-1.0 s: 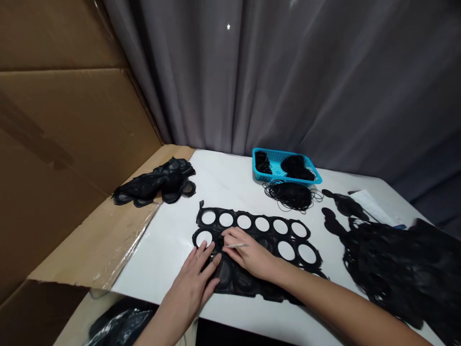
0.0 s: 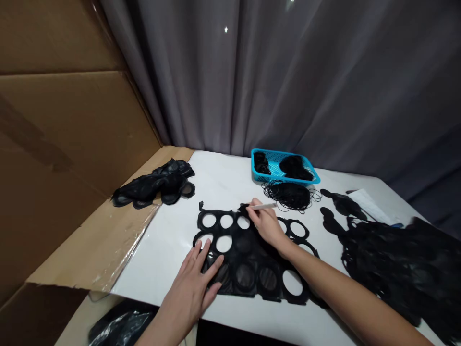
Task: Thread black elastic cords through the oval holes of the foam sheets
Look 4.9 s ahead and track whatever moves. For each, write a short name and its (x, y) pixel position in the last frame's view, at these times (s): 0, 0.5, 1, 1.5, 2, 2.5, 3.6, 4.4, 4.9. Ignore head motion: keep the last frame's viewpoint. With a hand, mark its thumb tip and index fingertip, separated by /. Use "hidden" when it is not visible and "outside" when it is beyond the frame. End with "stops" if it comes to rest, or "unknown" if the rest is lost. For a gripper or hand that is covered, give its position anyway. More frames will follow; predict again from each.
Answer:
white pen-shaped craft tool: (262, 207) (262, 234) (260, 237) (252, 254) (276, 243) (282, 239) (300, 286) (287, 309) (282, 259)
black oval mesh cutout: (268, 279) (268, 279) (268, 279) (268, 279) (268, 279) (268, 279) (274, 273) (265, 276) (263, 255)
left hand: (214, 279)/(223, 258) (232, 277)/(247, 259) (231, 278)/(247, 259) (229, 277)/(246, 259) (241, 267)/(252, 253) (248, 274)/(267, 257) (254, 309)/(272, 290) (256, 318)/(273, 295) (249, 318)/(258, 289)
right hand: (246, 211)/(251, 219) (247, 244)/(252, 249) (246, 248)/(250, 252) (247, 241)/(241, 244) (270, 236)/(265, 239) (267, 246)/(273, 251) (284, 272)/(275, 272) (275, 289)/(268, 291) (270, 253)/(268, 260)

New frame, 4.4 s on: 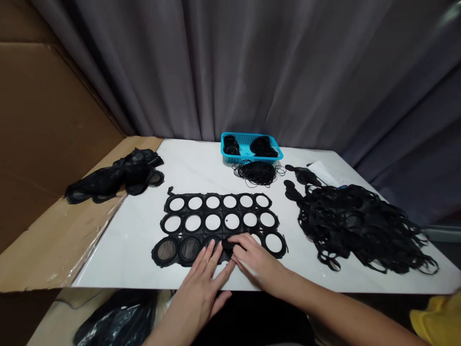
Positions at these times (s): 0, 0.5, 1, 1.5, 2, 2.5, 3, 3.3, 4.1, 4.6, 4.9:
white pen-shaped craft tool: (246, 268) (240, 228) (227, 240) (226, 241) (226, 258) (201, 250) (201, 244) (201, 245) (183, 235) (176, 244) (176, 245)
black oval mesh cutout: (191, 249) (191, 249) (191, 249) (191, 249) (191, 249) (188, 249) (186, 253) (186, 254) (176, 230) hidden hidden
black oval mesh cutout: (229, 246) (224, 227) hidden hidden hidden hidden hidden hidden hidden hidden hidden
left hand: (223, 283)/(236, 260) (216, 284)/(222, 258) (201, 287)/(213, 266) (201, 286)/(212, 265) (196, 285)/(212, 265) (184, 290)/(189, 266) (179, 293)/(189, 270) (179, 292)/(190, 270) (171, 294)/(173, 269) (163, 296)/(165, 274) (162, 295)/(166, 274)
right hand: (236, 255)/(230, 257) (229, 224)/(228, 231) (213, 254)/(218, 259) (212, 254)/(217, 258) (222, 240)/(214, 245) (189, 250)/(185, 255) (187, 260)/(191, 265) (187, 259)/(189, 264) (177, 232)/(174, 238) (161, 263)/(166, 268) (162, 263)/(166, 266)

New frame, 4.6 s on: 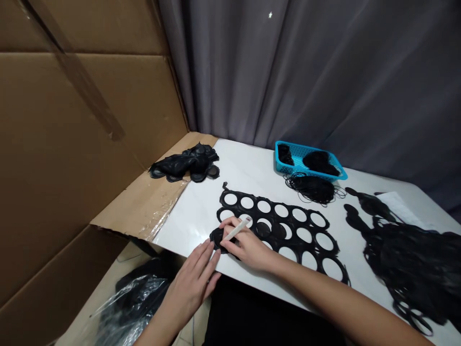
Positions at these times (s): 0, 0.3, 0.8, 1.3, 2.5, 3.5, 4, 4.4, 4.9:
white pen-shaped craft tool: (236, 230) (236, 230) (237, 235) (234, 217) (327, 205) outside (404, 222) (349, 207) (342, 211)
black oval mesh cutout: (218, 235) (218, 236) (218, 236) (227, 224) (292, 207) hidden hidden hidden hidden
left hand: (216, 271)/(222, 253) (215, 270)/(222, 253) (216, 270)/(222, 253) (216, 267)/(222, 253) (303, 208)/(291, 213) (407, 236)/(435, 238) (317, 226)/(322, 219) (305, 232)/(318, 217) (306, 232)/(318, 218)
right hand: (222, 241)/(227, 247) (223, 242)/(227, 246) (223, 243)/(225, 248) (233, 220)/(230, 226) (308, 208)/(314, 216) outside (373, 209)/(372, 215) (328, 209)/(330, 213) (323, 212)/(325, 216)

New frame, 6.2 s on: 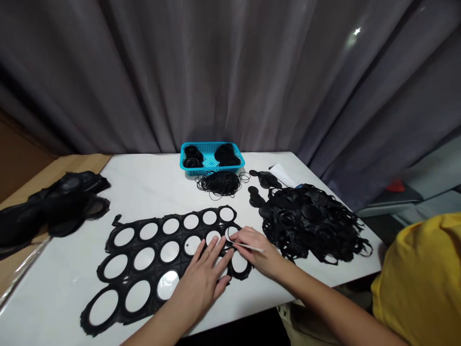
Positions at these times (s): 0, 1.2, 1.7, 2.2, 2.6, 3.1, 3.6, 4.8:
white pen-shaped craft tool: (249, 247) (266, 275) (282, 229) (246, 269) (245, 276) (252, 221) (234, 240) (225, 215)
thin black elastic loop: hidden (241, 261) (262, 223) hidden hidden hidden hidden hidden
thin black elastic loop: hidden hidden hidden (220, 271) (219, 272) (237, 221) hidden hidden
left hand: (225, 272)/(235, 249) (229, 298)/(243, 276) (230, 297)/(241, 277) (209, 312)/(220, 288) (209, 313)/(221, 288) (209, 316)/(220, 289) (209, 280)/(213, 257) (212, 263)/(212, 240)
right hand: (235, 246)/(231, 249) (246, 272)/(247, 281) (269, 226)/(263, 225) (226, 275)/(227, 280) (224, 283)/(224, 290) (241, 221)/(240, 227) (217, 249)/(219, 254) (211, 223)/(214, 227)

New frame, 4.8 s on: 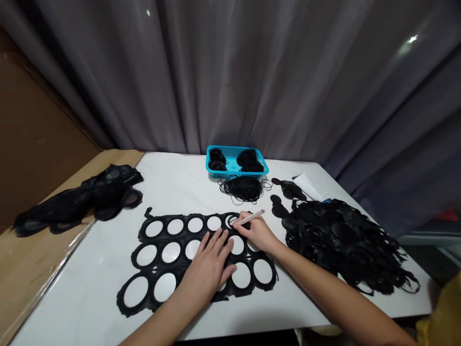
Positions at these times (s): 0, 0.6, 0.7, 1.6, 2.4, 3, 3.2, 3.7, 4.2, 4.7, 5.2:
white pen-shaped craft tool: (249, 218) (251, 221) (251, 221) (254, 194) (228, 227) (224, 235) (249, 189) (235, 243) (232, 257) (254, 208) (266, 219)
thin black elastic loop: (232, 221) (232, 220) (232, 220) (237, 201) hidden hidden hidden hidden hidden hidden hidden
thin black elastic loop: hidden hidden hidden hidden (214, 226) (212, 223) (241, 192) hidden hidden hidden hidden
thin black elastic loop: hidden hidden hidden hidden hidden hidden hidden (213, 249) (214, 251) (235, 214) (243, 222)
left hand: (234, 264)/(235, 242) (232, 264)/(236, 242) (232, 264)/(236, 242) (222, 260)/(223, 236) (210, 257)/(213, 236) (211, 257)/(214, 237) (209, 256)/(213, 237) (208, 286)/(215, 264) (207, 286)/(215, 264) (206, 285)/(215, 265) (209, 299)/(217, 277)
right hand: (235, 224)/(237, 228) (236, 226)/(235, 229) (235, 225)/(235, 228) (240, 200)/(245, 205) (215, 231)/(217, 235) (220, 223)/(219, 226) (240, 189)/(240, 194) (219, 250)/(221, 255) (217, 261)/(218, 268) (242, 210)/(241, 215) (245, 221)/(252, 228)

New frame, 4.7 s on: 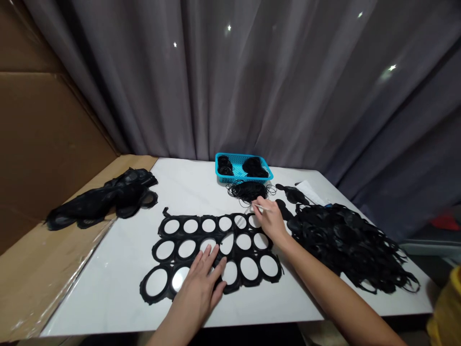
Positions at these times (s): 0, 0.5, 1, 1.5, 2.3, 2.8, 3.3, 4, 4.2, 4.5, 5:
white pen-shaped craft tool: (263, 208) (274, 217) (257, 275) (252, 297) (257, 231) (234, 270) (230, 284) (239, 212) (226, 239) (226, 245) (224, 245)
thin black elastic loop: (246, 213) (253, 220) hidden hidden hidden hidden hidden hidden hidden hidden hidden
thin black elastic loop: hidden hidden (232, 275) (231, 275) (238, 246) hidden hidden hidden hidden hidden hidden
thin black elastic loop: hidden hidden hidden hidden hidden (208, 282) (211, 280) (227, 212) hidden hidden hidden
thin black elastic loop: hidden hidden hidden hidden hidden hidden hidden hidden (208, 250) (206, 251) (211, 229)
left hand: (220, 278)/(228, 259) (223, 289)/(231, 269) (219, 313)/(233, 292) (219, 313)/(234, 292) (216, 311)/(224, 289) (197, 319)/(211, 297) (194, 320)/(211, 296) (193, 325)/(208, 295) (204, 299)/(206, 270) (207, 290)/(208, 264) (205, 289)/(209, 265)
right hand: (252, 209)/(250, 214) (255, 219)/(261, 225) (237, 285)/(240, 292) (234, 294)/(232, 297) (239, 241)/(248, 241) (214, 283)/(225, 286) (213, 291)/(220, 298) (227, 216)/(231, 222) (214, 248)/(222, 252) (212, 255)/(217, 258) (217, 232)/(216, 236)

